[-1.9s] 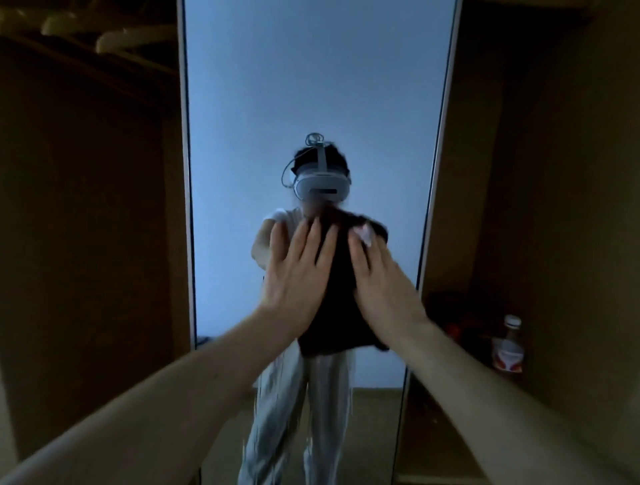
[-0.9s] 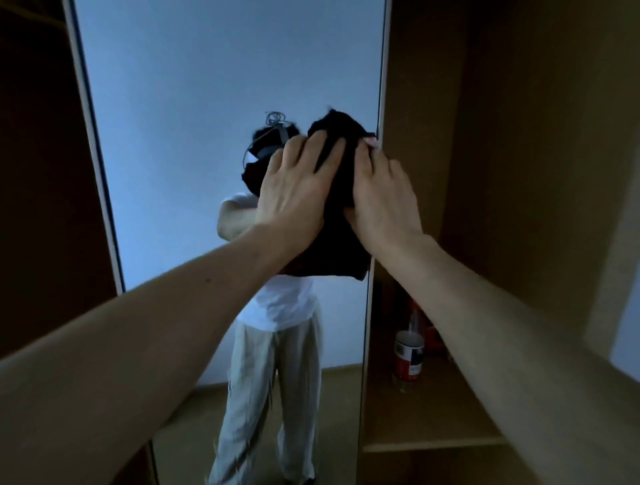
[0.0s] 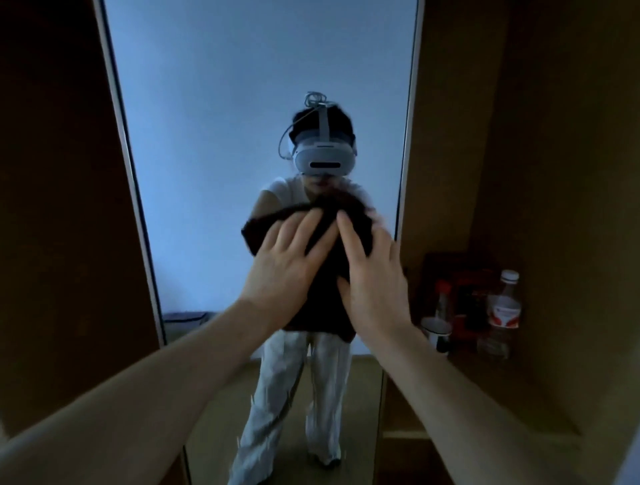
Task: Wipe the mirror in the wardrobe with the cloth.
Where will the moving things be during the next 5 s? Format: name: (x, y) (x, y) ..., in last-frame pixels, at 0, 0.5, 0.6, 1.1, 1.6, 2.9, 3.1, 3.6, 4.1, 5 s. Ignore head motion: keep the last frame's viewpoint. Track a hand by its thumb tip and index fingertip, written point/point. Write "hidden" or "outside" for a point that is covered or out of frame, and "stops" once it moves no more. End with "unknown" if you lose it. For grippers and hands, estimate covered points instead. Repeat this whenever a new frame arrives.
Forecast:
dark cloth: (322, 263) (303, 214) (304, 218) (332, 286) (355, 325) (283, 146) (279, 171) (289, 285) (280, 394) (322, 289)
left hand: (313, 258)/(329, 217) (286, 214)/(299, 163) (290, 215)/(301, 166) (314, 283)/(330, 240) (350, 327)/(372, 281) (273, 155)/(279, 87) (274, 182)/(277, 118) (286, 293)/(284, 237) (277, 384)/(268, 356) (314, 291)/(313, 243)
right hand: (338, 270)/(343, 212) (328, 208)/(323, 143) (330, 214)/(328, 154) (363, 291)/(362, 241) (370, 349)/(386, 295) (308, 126)/(315, 68) (302, 160)/(308, 101) (307, 275)/(311, 229) (285, 388)/(278, 364) (332, 285)/(328, 240)

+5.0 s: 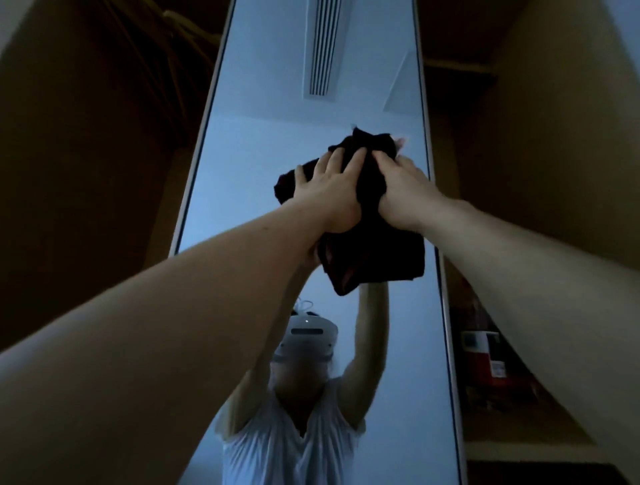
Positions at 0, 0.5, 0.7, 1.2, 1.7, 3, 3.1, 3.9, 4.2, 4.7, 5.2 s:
dark cloth: (362, 210) (364, 333) (372, 257) (384, 347) (367, 362) (275, 251) (297, 207) (256, 205) (267, 198) (262, 242) (275, 314)
left hand: (356, 201)/(360, 143) (354, 326)/(366, 259) (366, 252)/(374, 190) (378, 327)/(406, 266) (358, 352)/(372, 282) (189, 247)/(190, 248) (190, 247)/(189, 247) (185, 246)/(189, 249) (189, 251)/(191, 253) (194, 250)/(194, 249) (191, 255)/(191, 248)
right hand: (376, 191)/(372, 144) (373, 325)/(386, 263) (385, 250)/(388, 193) (397, 327)/(416, 276) (385, 332)/(384, 286) (245, 234)/(239, 183) (273, 190)/(268, 141) (188, 191)/(189, 163) (213, 189)/(203, 151) (199, 227)/(196, 188) (211, 310)/(209, 268)

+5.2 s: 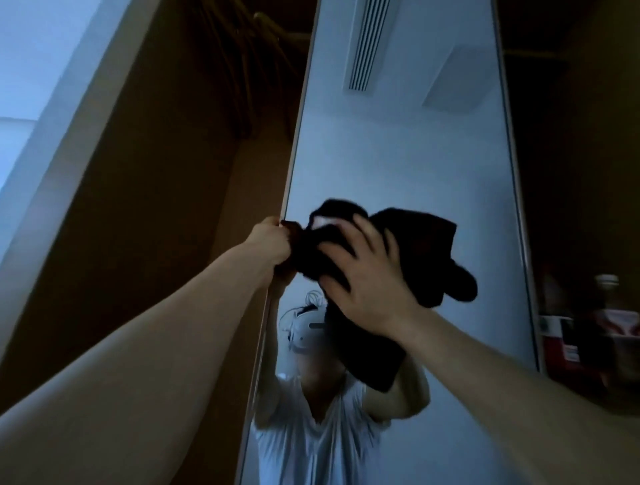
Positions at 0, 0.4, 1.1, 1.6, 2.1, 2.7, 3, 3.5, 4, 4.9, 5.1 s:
dark cloth: (375, 280) (417, 201) (399, 296) (342, 413) (334, 311) (348, 302) (324, 441) (381, 355) (409, 277) (443, 363) (432, 260)
left hand: (295, 228)/(289, 223) (292, 221)/(285, 226) (279, 253)/(284, 265) (271, 254)/(280, 282) (263, 250)/(289, 273) (272, 253)/(292, 274) unknown
right hand: (322, 273)/(315, 239) (377, 185)/(387, 152) (356, 291)/(342, 252) (296, 437)/(279, 403) (286, 306)/(277, 268) (295, 297)/(292, 262) (273, 473)/(254, 436) (334, 348)/(322, 324) (405, 252)/(385, 220) (452, 366)/(450, 318) (442, 254)/(440, 214)

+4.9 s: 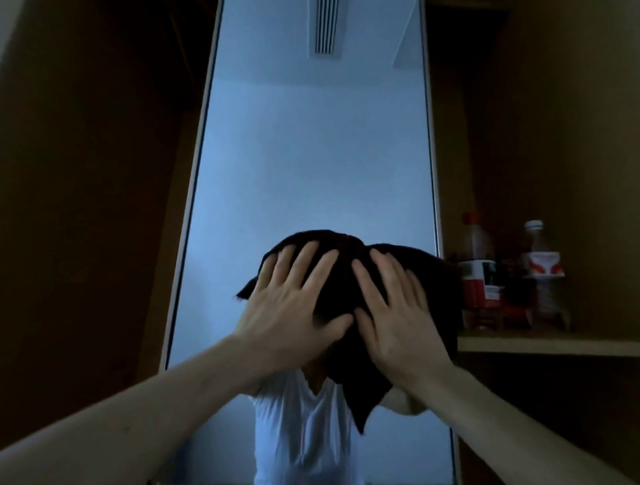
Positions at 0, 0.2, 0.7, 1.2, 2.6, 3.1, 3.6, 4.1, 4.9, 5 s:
dark cloth: (350, 305) (345, 211) (361, 273) (375, 196) (373, 334) outside (355, 338) (338, 466) outside outside
left hand: (341, 316)/(327, 258) (338, 209)/(320, 158) (352, 271)/(349, 218) (365, 184)/(365, 136) (360, 335)/(361, 284) outside/(363, 434) (340, 338)/(342, 287) (309, 460)/(324, 397) outside/(376, 444) outside/(334, 434)
right hand: (356, 307)/(357, 263) (352, 202)/(351, 164) (366, 278)/(374, 235) (378, 191)/(389, 149) (381, 337)/(394, 294) outside/(388, 455) (359, 348)/(376, 300) (353, 461)/(347, 407) outside/(399, 448) outside/(393, 442)

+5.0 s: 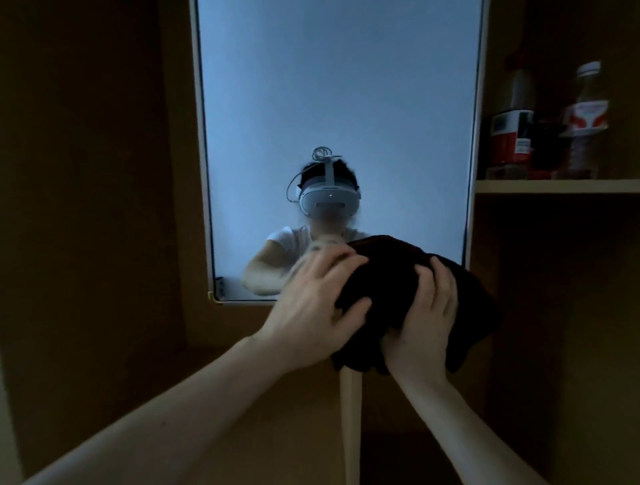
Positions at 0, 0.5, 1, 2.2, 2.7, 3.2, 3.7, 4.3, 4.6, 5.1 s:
dark cloth: (400, 302) (315, 308) (412, 331) (264, 285) (256, 259) (274, 248) (262, 366) (332, 346) (380, 269) (415, 221)
left hand: (366, 296)/(364, 256) (195, 230)/(232, 261) (204, 224)/(225, 261) (188, 225)/(226, 252) unknown
right hand: (374, 305)/(413, 265) (297, 302)/(328, 265) (421, 311)/(410, 278) (251, 283)/(211, 261) (227, 276)/(200, 231) (258, 265)/(237, 219) (265, 350)/(240, 329) (339, 328)/(307, 307) (379, 246)/(380, 217) (429, 224)/(433, 177)

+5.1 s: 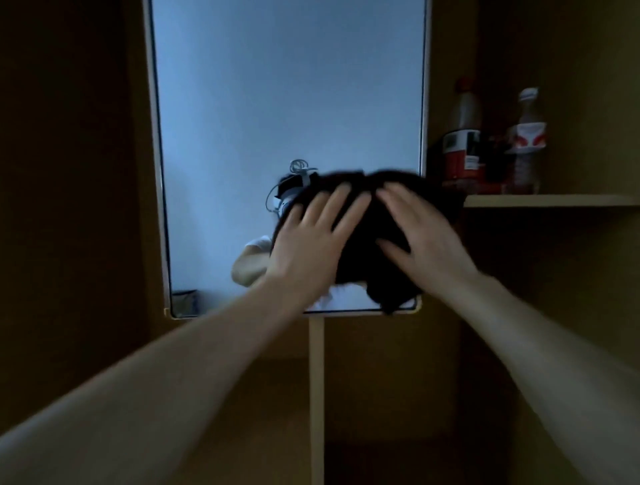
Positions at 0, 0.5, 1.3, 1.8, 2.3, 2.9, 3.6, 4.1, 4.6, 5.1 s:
dark cloth: (368, 235) (385, 316) (373, 219) (341, 274) (360, 210) (364, 238) (308, 239) (294, 256) (280, 132) (300, 124)
left hand: (342, 241)/(354, 195) (366, 314)/(380, 281) (364, 229)/(375, 187) (334, 284)/(342, 250) (346, 224)/(366, 177) (353, 247)/(378, 210) (300, 265)/(302, 211) (284, 287)/(288, 234) (216, 63)/(209, 42) (288, 135)/(272, 87)
right hand: (382, 237)/(384, 194) (398, 322)/(395, 286) (390, 232)/(400, 185) (361, 312)/(361, 247) (374, 230)/(388, 181) (388, 272)/(401, 228) (322, 268)/(323, 210) (296, 280)/(301, 225) (286, 134)/(293, 89) (276, 102)/(263, 78)

